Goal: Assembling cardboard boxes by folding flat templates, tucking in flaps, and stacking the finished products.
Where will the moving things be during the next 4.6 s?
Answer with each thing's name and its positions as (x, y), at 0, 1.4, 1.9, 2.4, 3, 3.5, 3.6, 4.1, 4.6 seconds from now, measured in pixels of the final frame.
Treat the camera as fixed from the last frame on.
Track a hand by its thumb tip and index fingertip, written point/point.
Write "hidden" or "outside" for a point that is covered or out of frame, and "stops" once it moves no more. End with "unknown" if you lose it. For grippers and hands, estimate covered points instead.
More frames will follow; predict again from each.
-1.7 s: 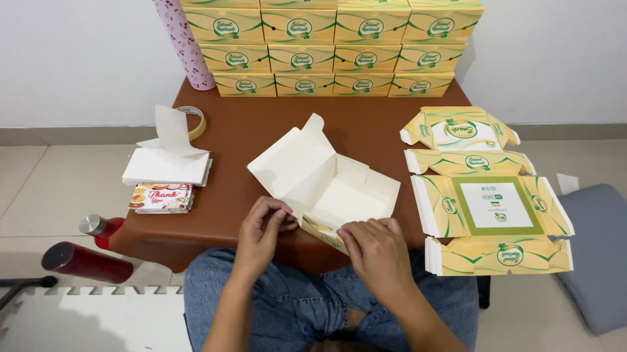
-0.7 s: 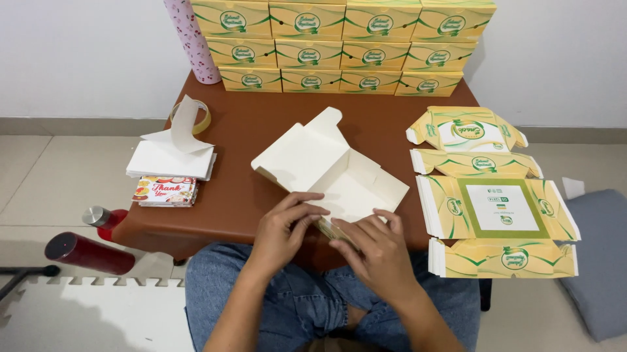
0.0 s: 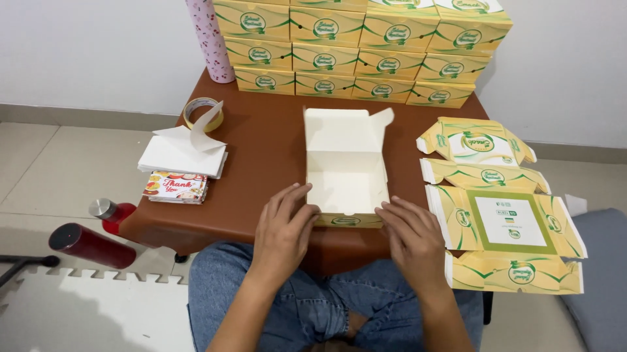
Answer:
yellow snack box: (346, 176) (348, 169) (348, 169) (348, 169) (347, 171) (354, 177) (355, 181) (353, 196) (354, 195)
white paper napkin: (199, 133) (234, 214) (350, 174) (350, 182) (373, 188) stops
left hand: (316, 216)/(313, 214) (242, 219)/(241, 214) (310, 171)/(323, 151) (310, 171)/(317, 172) (311, 115)/(305, 94) (305, 142)/(299, 121) (305, 146)/(302, 140) (301, 183)/(310, 157) (309, 196)/(310, 164)
right hand: (389, 226)/(379, 210) (319, 211)/(303, 200) (377, 166)/(373, 169) (363, 168)/(361, 173) (385, 114)/(395, 109) (408, 172)/(414, 134) (404, 180)/(413, 143) (400, 192)/(392, 166) (400, 206)/(389, 177)

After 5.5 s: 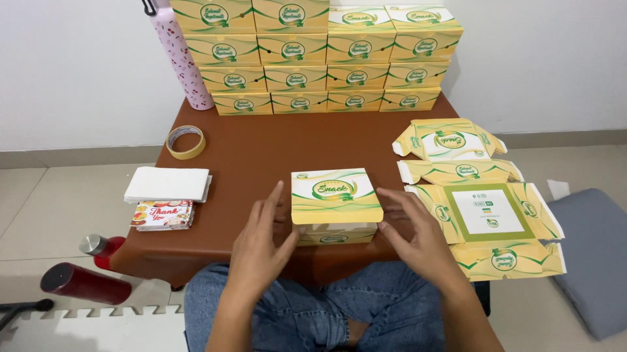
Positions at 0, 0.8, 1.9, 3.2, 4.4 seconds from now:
yellow snack box: (335, 203) (334, 202) (331, 206) (361, 10) (361, 30)
left hand: (301, 230)/(277, 185) (300, 230)/(299, 221) (296, 250)/(291, 225) (332, 86)/(346, 46) (338, 234)/(334, 206)
right hand: (382, 227)/(379, 192) (377, 230)/(374, 220) (362, 263)/(367, 228) (371, 76)/(386, 29) (350, 238)/(353, 211)

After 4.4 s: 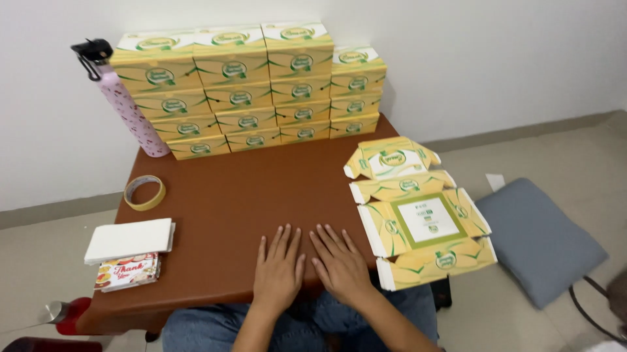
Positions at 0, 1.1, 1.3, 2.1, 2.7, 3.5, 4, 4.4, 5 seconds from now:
flat yellow box template: (421, 210) (423, 199) (425, 195) (447, 170) (288, 188) (299, 217) stops
left hand: (303, 257)/(295, 230) (395, 286)/(394, 251) (399, 281)/(394, 247) (396, 272)/(391, 238) (314, 290)/(315, 236) (273, 292)/(270, 286) (259, 268)/(252, 255) (242, 264)/(240, 245) (242, 264)/(242, 247)
right hand: (314, 260)/(314, 232) (401, 281)/(396, 249) (402, 280)/(394, 251) (526, 233)/(502, 215) (401, 226)/(387, 213) (351, 278)/(341, 267) (322, 266)/(323, 240) (239, 294)/(246, 250) (318, 295)/(323, 246)

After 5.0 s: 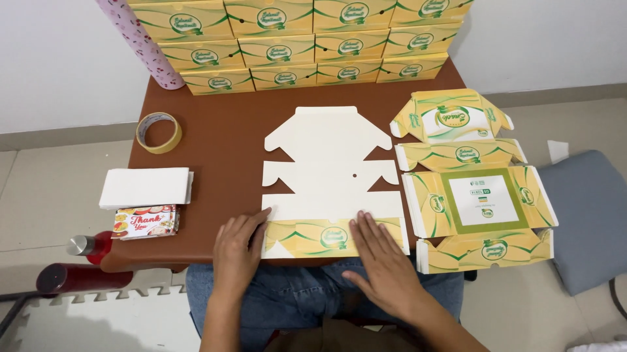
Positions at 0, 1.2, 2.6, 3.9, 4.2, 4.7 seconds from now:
flat yellow box template: (333, 188) (322, 206) (317, 206) stops
left hand: (265, 228)/(266, 210) (269, 221)/(246, 203) (276, 256)/(254, 219) (310, 214)/(298, 186) (317, 217)/(298, 186) (320, 220)/(305, 189)
right hand: (343, 270)/(354, 220) (377, 229)/(386, 201) (346, 216)/(359, 183) (348, 256)/(370, 216) (348, 256)/(363, 219) (356, 237)/(375, 203)

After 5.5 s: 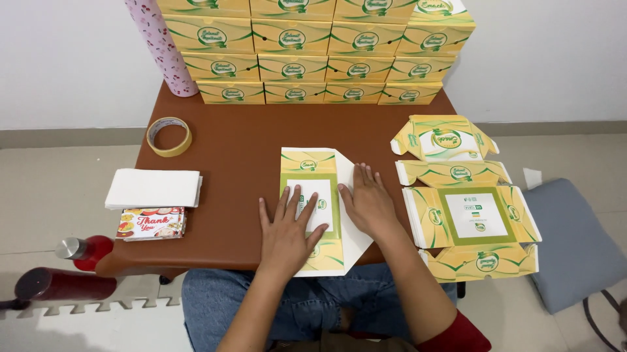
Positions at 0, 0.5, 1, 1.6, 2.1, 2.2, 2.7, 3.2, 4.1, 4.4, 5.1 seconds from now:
flat yellow box template: (325, 211) (321, 210) (332, 210) (294, 220) (299, 223) (299, 224) (295, 213) (302, 163) (321, 166) (319, 173) (315, 169)
left hand: (327, 225)/(316, 198) (325, 225)/(333, 198) (285, 227)/(278, 226) (275, 242)/(253, 215) (277, 241)/(255, 217) (276, 241)/(255, 216) (282, 242)/(259, 216) (321, 250)/(315, 218) (313, 248)/(302, 231) (329, 221)/(331, 200) (346, 224)/(335, 194)
right hand: (341, 183)/(359, 169) (359, 247)/(363, 227) (396, 213)/(401, 203) (302, 263)/(308, 217) (287, 156)/(300, 131) (289, 155)/(300, 127) (340, 251)/(337, 220) (351, 121)/(373, 95) (392, 237)/(383, 218) (369, 259)/(366, 229) (354, 223)/(364, 212)

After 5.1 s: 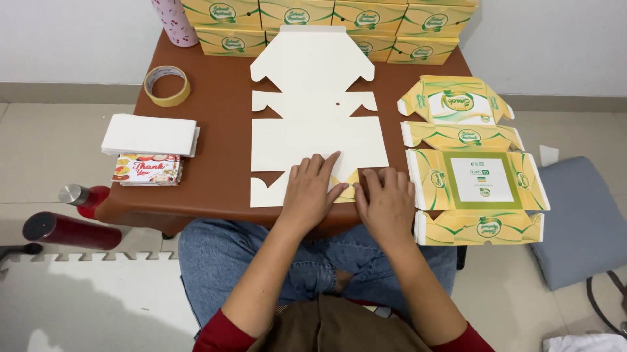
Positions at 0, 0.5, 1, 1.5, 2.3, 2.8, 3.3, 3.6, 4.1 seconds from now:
right hand: (354, 185)/(365, 174) (364, 185)/(366, 174) (362, 187)/(356, 162) (364, 189)/(375, 160) (354, 183)/(343, 159) (343, 126)/(348, 112) (343, 121)/(348, 99) (336, 117)/(338, 99) (334, 125)/(338, 107)

